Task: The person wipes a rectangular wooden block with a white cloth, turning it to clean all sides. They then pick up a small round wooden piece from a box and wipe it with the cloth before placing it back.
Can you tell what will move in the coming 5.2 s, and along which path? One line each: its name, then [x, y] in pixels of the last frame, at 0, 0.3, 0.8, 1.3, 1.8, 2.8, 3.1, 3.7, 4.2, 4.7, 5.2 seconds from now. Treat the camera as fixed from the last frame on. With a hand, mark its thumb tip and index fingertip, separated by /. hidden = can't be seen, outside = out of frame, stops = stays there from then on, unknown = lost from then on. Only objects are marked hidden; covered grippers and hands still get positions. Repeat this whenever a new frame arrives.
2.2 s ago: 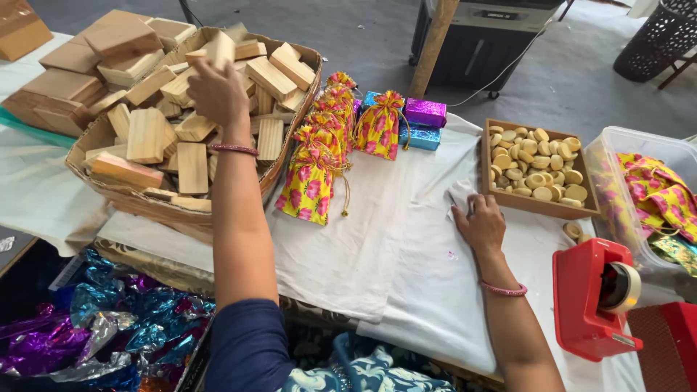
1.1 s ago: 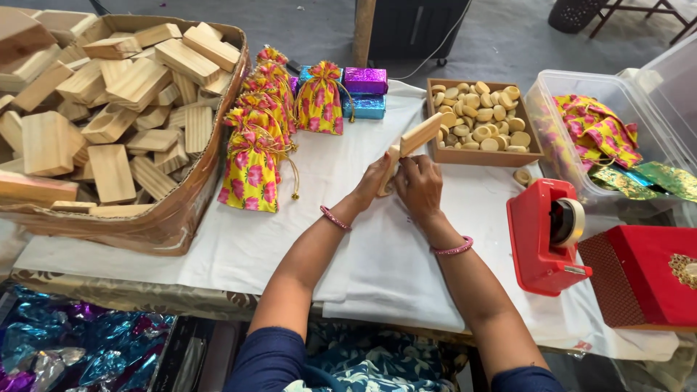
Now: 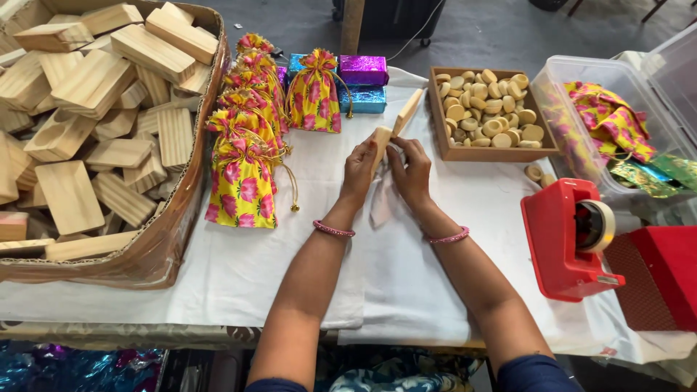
wooden block with swivel lid: [382, 137] [392, 137] [387, 137] [384, 136] [392, 135] [379, 129] [382, 131] [400, 142] [376, 129] [381, 132] [394, 154]
white wiping cloth: [381, 203] [383, 199] [392, 202] [391, 193] [397, 198] [395, 214] [391, 212] [397, 201] [372, 167] [401, 141] [409, 176]
left hand: [371, 141]/[377, 131] [381, 141]/[385, 145] [375, 141]/[385, 140] [373, 140]/[385, 141] [380, 142]/[388, 135] [364, 137]/[375, 130] [369, 139]/[380, 132] [386, 147]/[391, 135] [352, 135]/[363, 118] [371, 142]/[373, 124] [378, 152]/[394, 158]
right hand: [389, 149]/[392, 138] [395, 150]/[395, 141] [391, 152]/[391, 141] [395, 161]/[392, 142] [399, 155]/[394, 144] [381, 171]/[375, 163] [383, 170]/[381, 161] [403, 158]/[399, 147] [379, 181]/[373, 159] [407, 154]/[406, 136] [411, 153]/[405, 146]

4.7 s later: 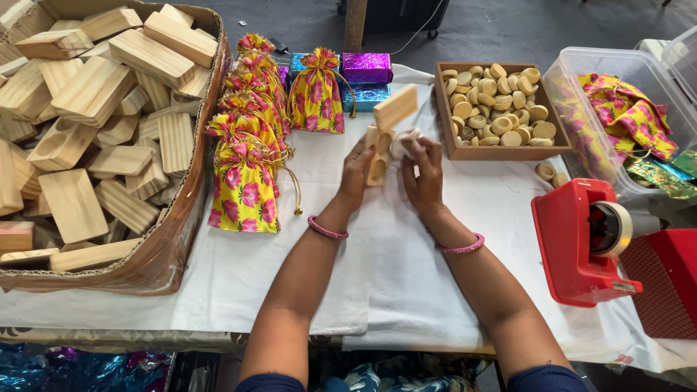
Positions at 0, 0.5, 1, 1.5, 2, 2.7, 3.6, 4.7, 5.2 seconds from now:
wooden block with swivel lid: [381, 137] [394, 160] [369, 132] [370, 130] [381, 138] [387, 141] [408, 155] [404, 153] [406, 169]
white wiping cloth: [401, 147] [409, 181] [388, 163] [377, 164] [398, 153] [398, 205] [452, 134] [434, 139] [421, 195]
left hand: [370, 147]/[373, 129] [378, 158]/[394, 163] [358, 145]/[365, 139] [363, 147]/[363, 123] [375, 155]/[377, 128] [380, 159]/[385, 131] [396, 170]/[403, 145] [386, 162]/[396, 146] [394, 172]/[407, 168]
right hand: [407, 159]/[406, 141] [411, 158]/[405, 151] [388, 169]/[386, 150] [381, 182]/[377, 164] [400, 162]/[400, 148] [392, 167]/[389, 154] [439, 146]/[452, 129] [429, 150]/[436, 133] [428, 158]/[413, 149]

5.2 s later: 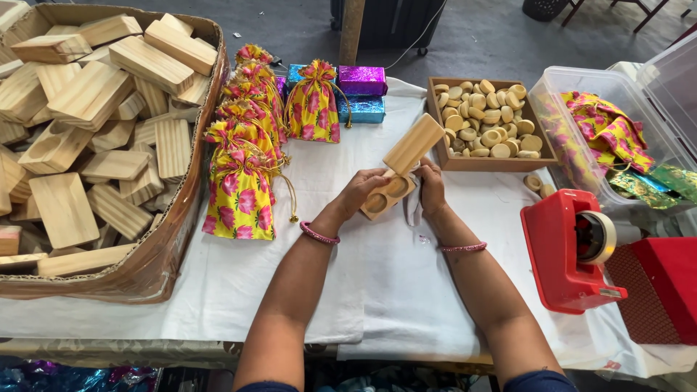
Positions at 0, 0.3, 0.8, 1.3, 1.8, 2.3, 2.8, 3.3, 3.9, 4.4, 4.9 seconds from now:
wooden block with swivel lid: [399, 176] [378, 151] [359, 142] [391, 157] [392, 156] [376, 150] [390, 151] [351, 144] [373, 152] [384, 162] [402, 190]
white wiping cloth: [413, 203] [400, 167] [384, 196] [397, 201] [391, 194] [377, 200] [378, 170] [371, 185] [386, 177] [392, 192] [394, 170]
left hand: [387, 179]/[399, 176] [371, 160]/[385, 155] [350, 153]/[355, 135] [383, 160]/[389, 143] [381, 160]/[384, 140] [365, 151]/[369, 133] [367, 153]/[372, 134] [349, 148]/[344, 133] [365, 154]/[368, 135] [378, 161]/[382, 141] [393, 183]/[396, 184]
right hand: [420, 167]/[405, 157] [406, 162]/[405, 152] [391, 190]/[388, 174] [392, 171]/[385, 166] [393, 176]/[393, 161] [379, 192]/[375, 176] [381, 186]/[379, 161] [382, 191]/[374, 176] [393, 180]/[388, 164] [387, 183]/[383, 172] [403, 166]/[397, 172]

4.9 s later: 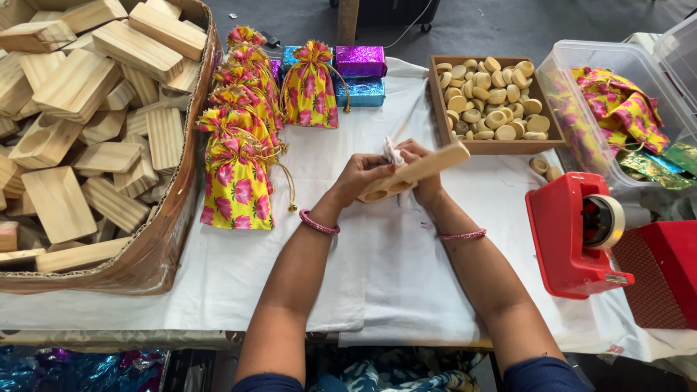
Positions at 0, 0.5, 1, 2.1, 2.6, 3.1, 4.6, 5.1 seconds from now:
wooden block with swivel lid: [403, 176] [388, 164] [363, 135] [385, 147] [369, 135] [382, 135] [382, 146] [359, 135]
white wiping cloth: [394, 156] [414, 174] [384, 181] [381, 180] [369, 181] [370, 159] [401, 147] [365, 179]
left hand: [393, 169]/[397, 170] [377, 152]/[386, 152] [327, 132]/[365, 131] [377, 146]/[384, 131] [355, 137]/[367, 130] [362, 143]/[363, 121] [371, 148]/[382, 139] [346, 138]/[360, 130]
right hand: [403, 152]/[397, 157] [421, 151]/[409, 149] [376, 172]/[380, 166] [387, 157]/[387, 150] [368, 173]/[370, 169] [372, 167]/[375, 149] [384, 162]/[384, 148] [365, 180]/[364, 168]

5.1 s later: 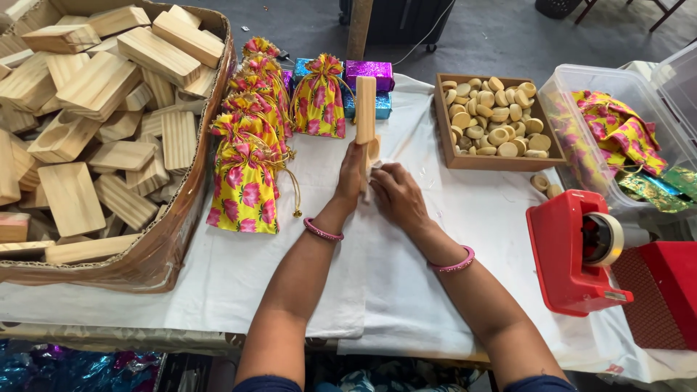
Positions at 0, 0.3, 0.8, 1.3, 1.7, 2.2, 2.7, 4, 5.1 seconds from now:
wooden block with swivel lid: [367, 142] [381, 147] [386, 152] [375, 146] [371, 144] [387, 156] [356, 141] [383, 150] [388, 157]
white wiping cloth: [372, 183] [379, 191] [387, 174] [395, 165] [392, 168] [404, 178] [384, 215] [374, 177] [402, 197]
left hand: [355, 143]/[368, 137] [368, 146]/[378, 135] [378, 153]/[389, 150] [384, 159]/[381, 146] [374, 157]/[378, 143] [390, 173]/[397, 160] [362, 152]/[361, 137] [375, 156]/[380, 134] [384, 158]/[392, 144]
right hand: [373, 184]/[372, 173] [378, 184]/[375, 178] [391, 168]/[392, 159] [400, 162]/[397, 154] [399, 162]/[396, 157] [412, 154]/[401, 153] [378, 183]/[382, 172] [378, 187]/[379, 173] [399, 176]/[391, 178]

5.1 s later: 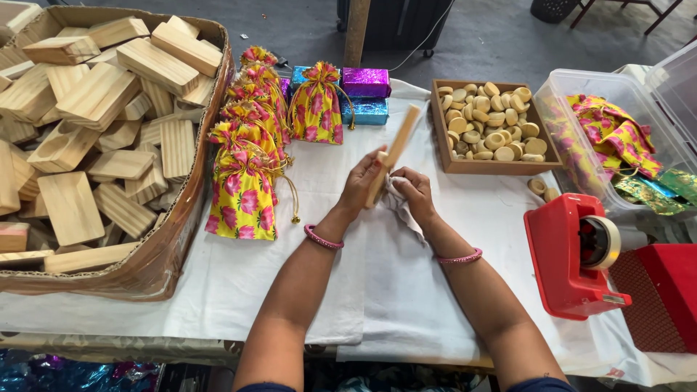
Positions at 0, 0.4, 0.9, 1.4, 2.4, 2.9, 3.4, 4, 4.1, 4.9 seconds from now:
wooden block with swivel lid: [386, 162] [378, 153] [385, 158] [387, 155] [370, 152] [381, 159] [371, 153] [364, 148] [351, 145] [392, 183]
white wiping cloth: [400, 201] [386, 225] [389, 187] [382, 171] [375, 189] [391, 178] [399, 163] [392, 187] [379, 196] [398, 179]
left hand: [382, 163]/[390, 150] [366, 154]/[373, 141] [375, 158]/[385, 146] [373, 157]/[374, 138] [369, 157]/[366, 137] [380, 164]/[387, 156] [365, 157]/[376, 149] [359, 154]/[372, 148] [343, 149]/[355, 140] [385, 175]/[383, 184]
right hand: [397, 181]/[389, 183] [373, 189]/[374, 184] [388, 169]/[388, 157] [382, 178]/[386, 162] [371, 188]/[372, 180] [387, 172]/[389, 160] [404, 163]/[402, 155] [392, 179]/[392, 171] [379, 193]/[378, 186] [409, 172]/[402, 169]

